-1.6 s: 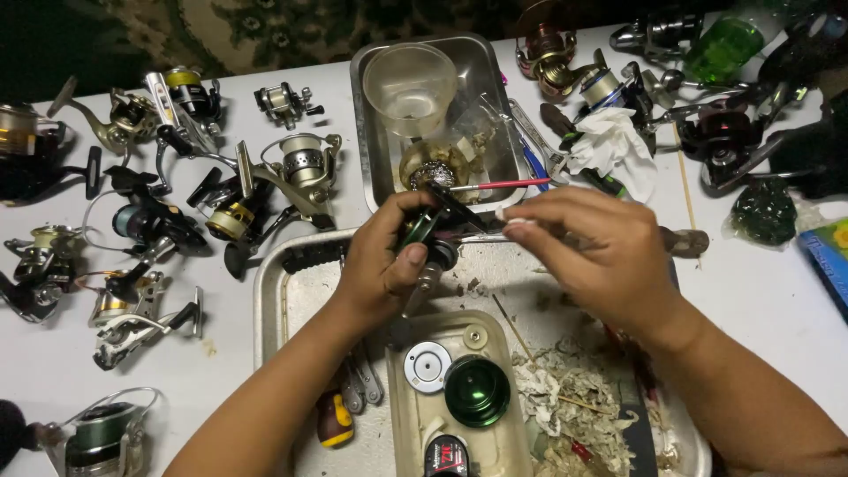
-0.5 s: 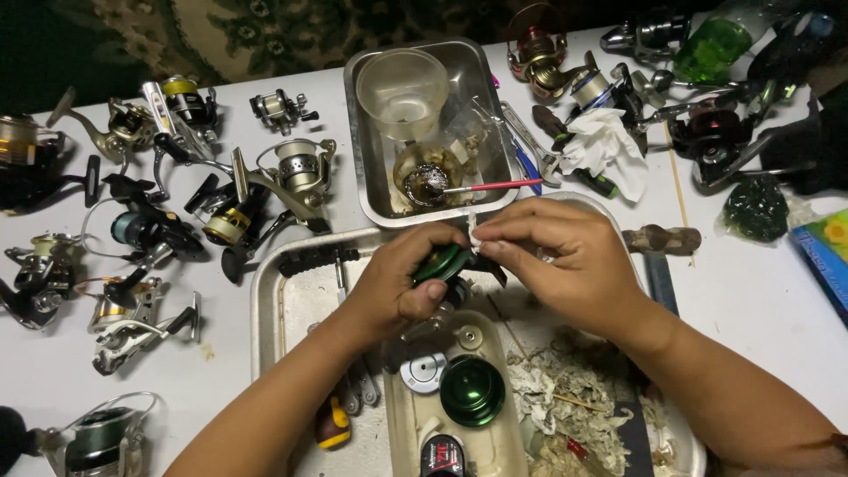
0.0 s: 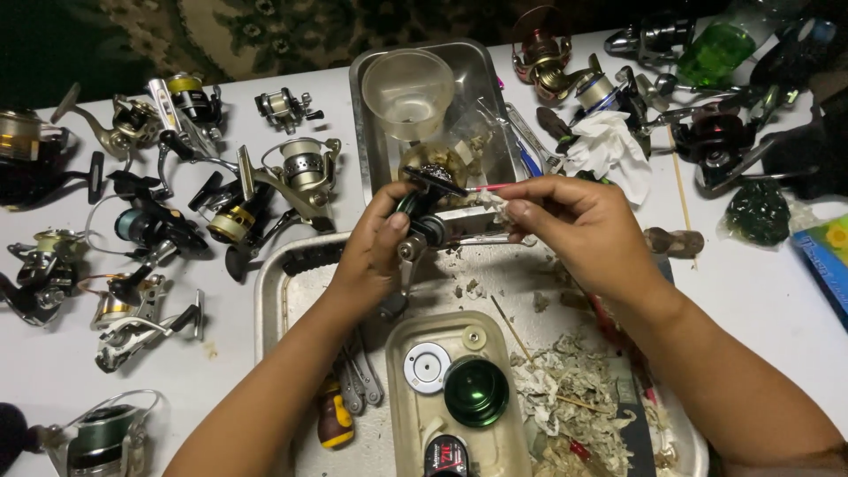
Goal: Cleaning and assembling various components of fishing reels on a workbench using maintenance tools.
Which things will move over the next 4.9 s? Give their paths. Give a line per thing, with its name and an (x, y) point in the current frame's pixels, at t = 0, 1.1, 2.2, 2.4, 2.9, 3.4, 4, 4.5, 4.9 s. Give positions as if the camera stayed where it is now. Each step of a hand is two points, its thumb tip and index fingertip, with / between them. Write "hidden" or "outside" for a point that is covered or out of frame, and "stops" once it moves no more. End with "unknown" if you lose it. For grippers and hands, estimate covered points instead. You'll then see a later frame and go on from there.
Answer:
green and black fishing reel: (424, 216) (446, 260) (451, 252) (459, 265) (468, 282) (430, 234) (449, 233) stops
small crumpled white tissue: (496, 203) hidden (517, 204) (475, 235) (474, 254) (518, 190) (507, 222) (498, 247) (498, 247)
left hand: (406, 215)/(428, 202) (435, 239)/(464, 227) (431, 241)/(455, 217) (444, 251)/(463, 222) (456, 263)/(472, 233) (411, 212)/(458, 208) (428, 234)/(448, 208) (433, 235)/(455, 195) (441, 237)/(450, 200)
right hand: (509, 210)/(498, 194) (477, 260)/(473, 246) (535, 231)/(532, 215) (500, 252)/(488, 238) (499, 275)/(483, 272) (515, 214)/(522, 191) (483, 239)/(478, 228) (478, 259)/(473, 238) (476, 257)/(479, 238)

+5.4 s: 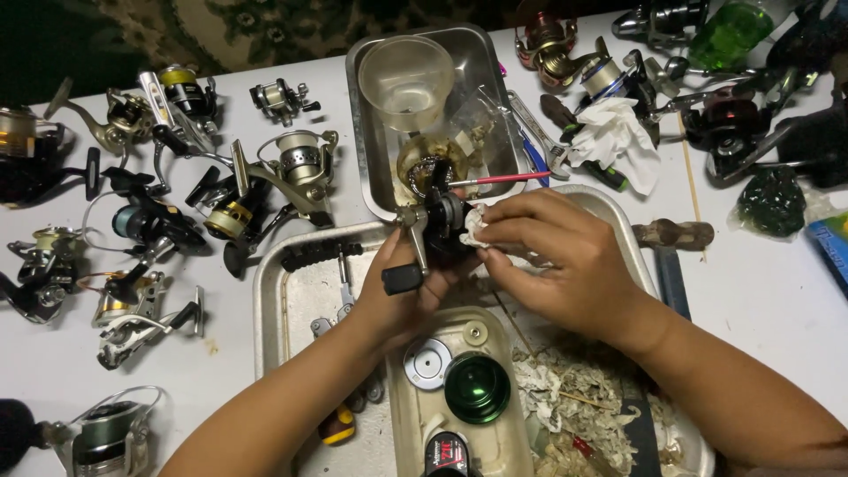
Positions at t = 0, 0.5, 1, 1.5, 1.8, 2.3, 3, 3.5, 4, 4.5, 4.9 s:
green and black fishing reel: (441, 221) (446, 220) (445, 226) (459, 250) (462, 254) (443, 229) (458, 255) (434, 259) (430, 256) (418, 248) (422, 250)
small crumpled white tissue: (476, 227) (469, 242) (480, 237) (524, 227) (528, 236) (526, 185) (517, 206) (512, 205) (514, 224) (499, 224) (516, 235)
left hand: (433, 226)/(457, 196) (426, 226)/(450, 198) (422, 213)/(461, 194) (459, 233)/(481, 215) (427, 238)/(471, 213) (419, 231)/(435, 194) (477, 273)/(473, 227) (471, 283)/(449, 220) (466, 266)/(437, 214) (453, 253)/(425, 206) (455, 264)/(425, 209)
right hand: (483, 249)/(481, 241) (471, 278)/(470, 255) (479, 269)/(481, 248) (494, 233)/(489, 209) (493, 241)/(490, 218) (526, 203)/(525, 184) (512, 232)/(509, 206) (511, 223)/(504, 169) (506, 240)/(496, 212) (504, 241)/(507, 221) (518, 237)/(494, 203)

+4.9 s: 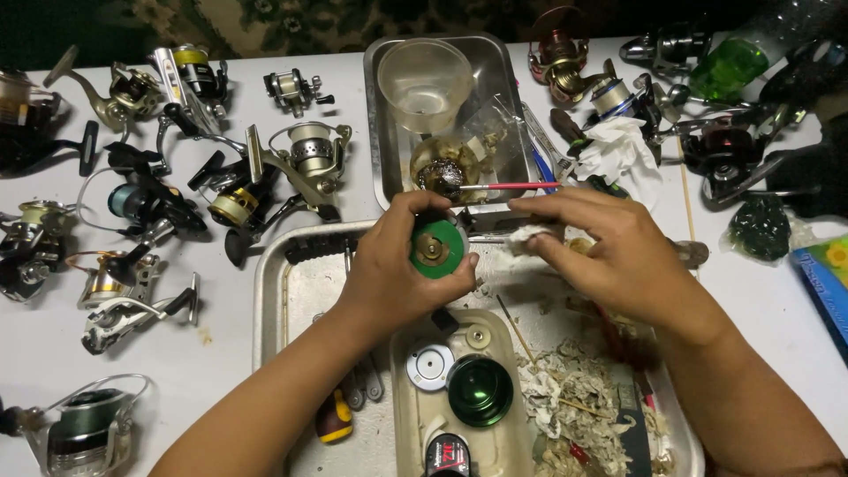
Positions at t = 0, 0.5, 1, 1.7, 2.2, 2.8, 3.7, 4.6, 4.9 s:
green and black fishing reel: (437, 248) (465, 273) (464, 276) (452, 266) (450, 261) (465, 279) (468, 288) stops
small crumpled white tissue: (533, 238) (483, 243) (488, 247) (495, 254) (497, 256) (504, 266) (512, 294) (512, 311) (505, 286)
thin wooden stick with a dark end: (515, 330) (515, 330) (515, 330) (510, 310) (573, 268) (593, 252) (559, 256) (552, 251) (547, 292)
left hand: (469, 264)/(444, 207) (493, 287)/(469, 231) (486, 288)/(477, 240) (486, 267)/(473, 242) (483, 272)/(474, 238) (493, 296)/(492, 259) (495, 312)/(482, 268) stops
right hand: (534, 241)/(512, 206) (501, 255)/(491, 237) (493, 272)/(486, 237) (516, 329)/(524, 316) (578, 280)/(556, 248) (605, 256)/(602, 244) (518, 281)/(503, 273) (511, 281)/(510, 274) (507, 289)/(512, 278)

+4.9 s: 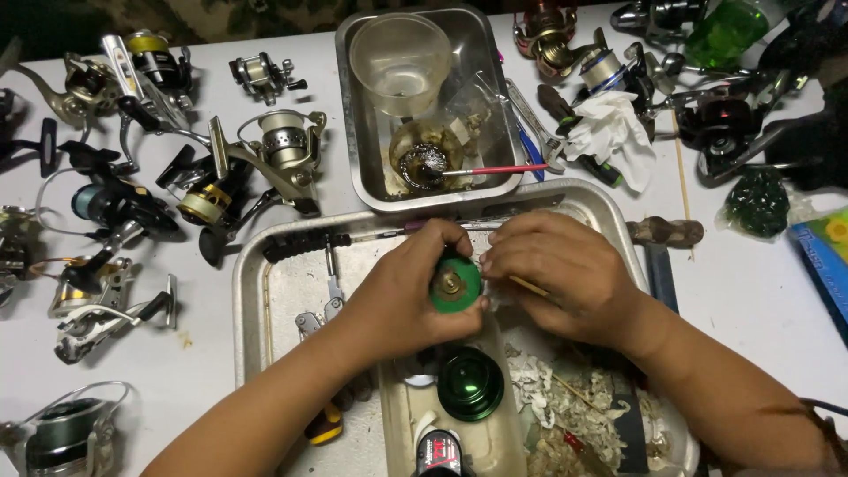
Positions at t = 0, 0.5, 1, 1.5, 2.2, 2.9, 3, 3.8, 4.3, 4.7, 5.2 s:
green and black fishing reel: (454, 284) (445, 273) (446, 277) (439, 267) (447, 278) (448, 279) (450, 279) (446, 276) (448, 283) stops
small crumpled white tissue: (488, 281) (478, 263) (480, 258) (479, 257) (480, 265) (487, 279) (483, 262) (495, 280) (492, 272) stops
thin wooden stick with a dark end: (530, 286) (571, 337) (561, 338) (555, 315) (545, 320) (554, 333) (553, 334) (569, 337) (572, 331) (572, 328) (577, 323)
left hand: (480, 312)/(465, 257) (476, 295)/(457, 231) (479, 289)/(454, 236) (475, 286)/(440, 222) (482, 290)/(449, 238) (483, 290)/(448, 242) (485, 288)/(451, 242) (484, 294)/(450, 236) (483, 291)/(450, 248) stops
right hand: (490, 284)/(494, 272) (507, 309)/(508, 297) (502, 305)/(508, 286) (510, 302)/(526, 298) (505, 304)/(517, 296) (507, 306)/(516, 296) (499, 312)/(504, 290) (513, 308)/(517, 298) (511, 311)/(521, 301) (515, 313)/(515, 301) (503, 297)/(523, 298)

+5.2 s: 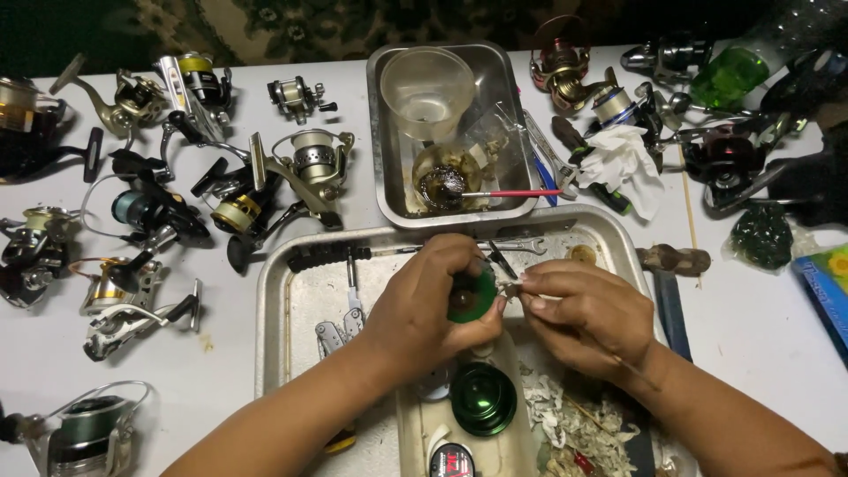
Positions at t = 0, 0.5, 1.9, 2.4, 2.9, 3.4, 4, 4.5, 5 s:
green and black fishing reel: (472, 294) (439, 261) (511, 275) (513, 286) (512, 274) (492, 260) (492, 260) (484, 258) (486, 256)
thin wooden stick with a dark end: (590, 339) (606, 264) hidden hidden hidden (539, 339) stops
left hand: (501, 303)/(476, 264) (475, 276)/(441, 221) (496, 310)/(503, 240) (501, 323)/(499, 250) (505, 317)/(508, 230) (502, 304)/(484, 222) (502, 313)/(481, 225) (482, 271)/(471, 220) (490, 285)/(481, 216)
right hand: (518, 312)/(538, 313) (553, 258)/(552, 238) (531, 258)/(506, 230) (523, 273)/(499, 247) (534, 265)/(506, 244) (539, 227)/(504, 220) (532, 226)/(498, 222) (531, 229)/(494, 212) (540, 232)/(504, 221)

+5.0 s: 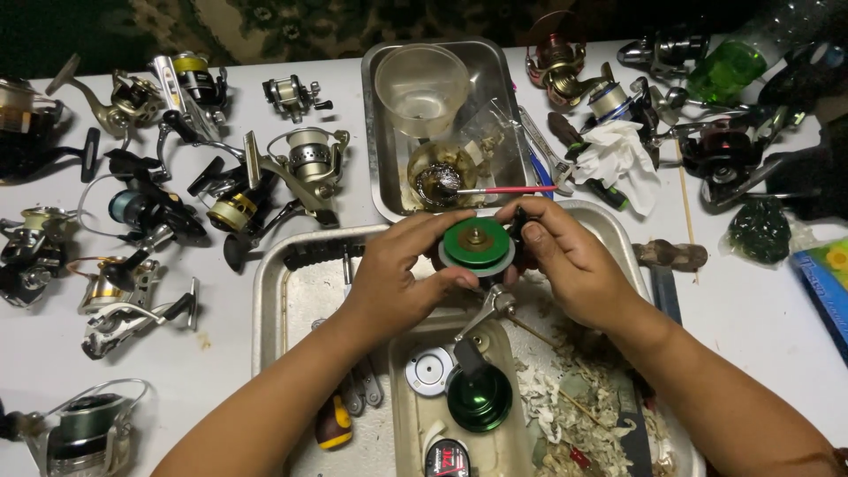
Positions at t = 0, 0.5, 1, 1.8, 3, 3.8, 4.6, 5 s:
green and black fishing reel: (481, 250) (492, 252) (492, 262) (490, 256) (500, 263) (505, 271) (507, 275) (427, 200)
left hand: (484, 279)/(475, 211) (496, 287)/(480, 210) (479, 262)/(488, 222) (489, 271)/(493, 244) (500, 294)/(498, 229) (512, 306)/(508, 227) (508, 324)/(514, 237) (443, 231)/(417, 162)
right hand: (535, 227)/(500, 216) (542, 222)/(507, 206) (533, 231)/(501, 218) (531, 219)/(500, 205) (537, 218)/(503, 206) (541, 225)/(506, 216) (533, 230)/(504, 216) (498, 266)/(503, 227)

